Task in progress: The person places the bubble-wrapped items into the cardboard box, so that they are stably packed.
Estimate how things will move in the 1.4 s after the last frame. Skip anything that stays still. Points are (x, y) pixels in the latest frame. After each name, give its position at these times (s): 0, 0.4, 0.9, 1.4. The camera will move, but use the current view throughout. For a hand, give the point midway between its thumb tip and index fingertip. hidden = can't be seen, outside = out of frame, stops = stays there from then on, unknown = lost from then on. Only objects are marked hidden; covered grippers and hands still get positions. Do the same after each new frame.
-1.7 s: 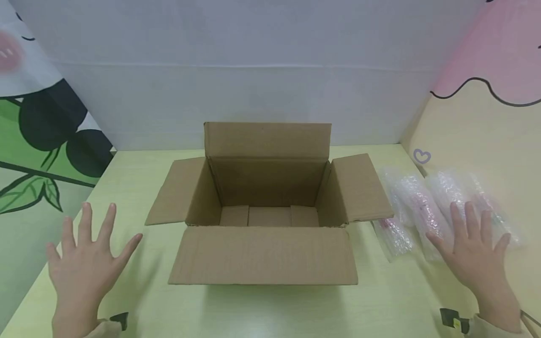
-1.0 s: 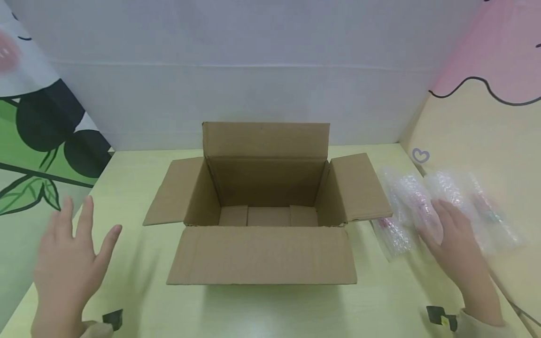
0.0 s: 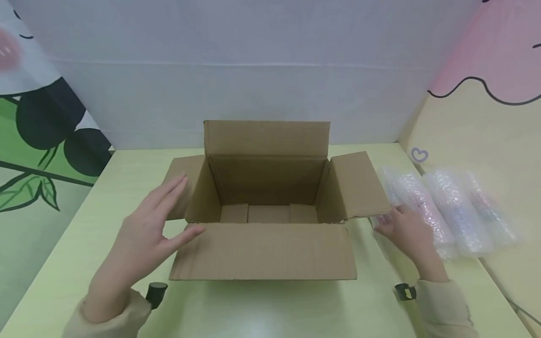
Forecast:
bubble-wrapped dark and pink item: (385, 225) (385, 224) (392, 214) (401, 204)
left hand: (191, 203) (203, 209) (204, 223) (202, 229)
right hand: (369, 219) (370, 214) (376, 213) (397, 205)

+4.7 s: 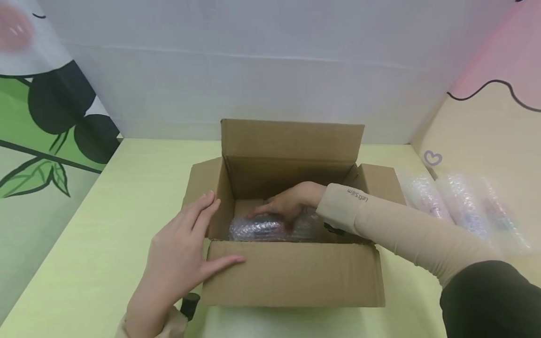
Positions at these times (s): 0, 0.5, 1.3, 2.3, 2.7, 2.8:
right hand: (260, 224) (258, 229) (258, 237) (257, 235) (257, 206) (259, 199)

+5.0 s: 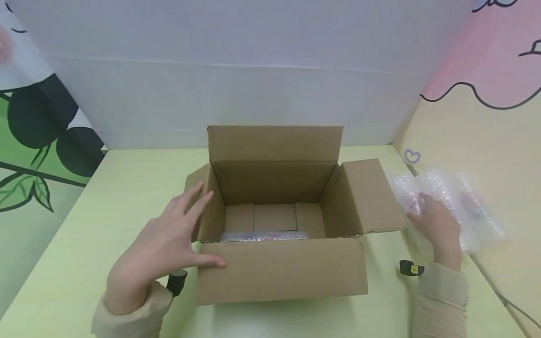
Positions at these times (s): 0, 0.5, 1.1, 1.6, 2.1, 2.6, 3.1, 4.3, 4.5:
bubble-wrapped pink item: (415, 205) (419, 193) (415, 151) (354, 151) (294, 178) (280, 201) (274, 211) (269, 220) (269, 220)
right hand: (404, 202) (412, 192) (412, 161) (353, 160) (292, 176) (267, 198) (257, 204) (256, 218) (256, 218)

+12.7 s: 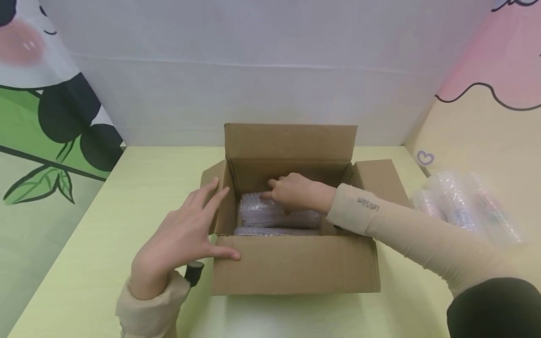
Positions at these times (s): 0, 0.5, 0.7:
right hand: (267, 207) (273, 184) (285, 170)

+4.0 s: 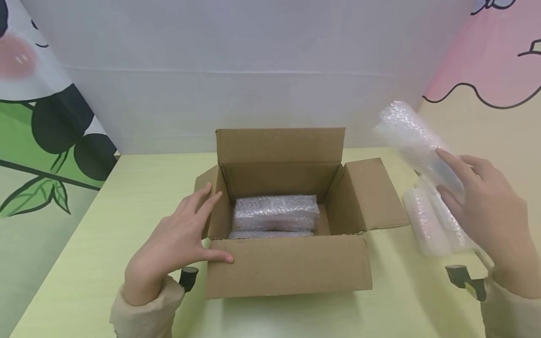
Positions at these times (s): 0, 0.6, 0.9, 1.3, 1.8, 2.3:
bubble-wrapped blue and white item: (427, 155) (326, 164) (297, 178) (282, 187) (280, 193) (279, 196)
right hand: (429, 171) (339, 173) (303, 180) (276, 187) (270, 192) (270, 193)

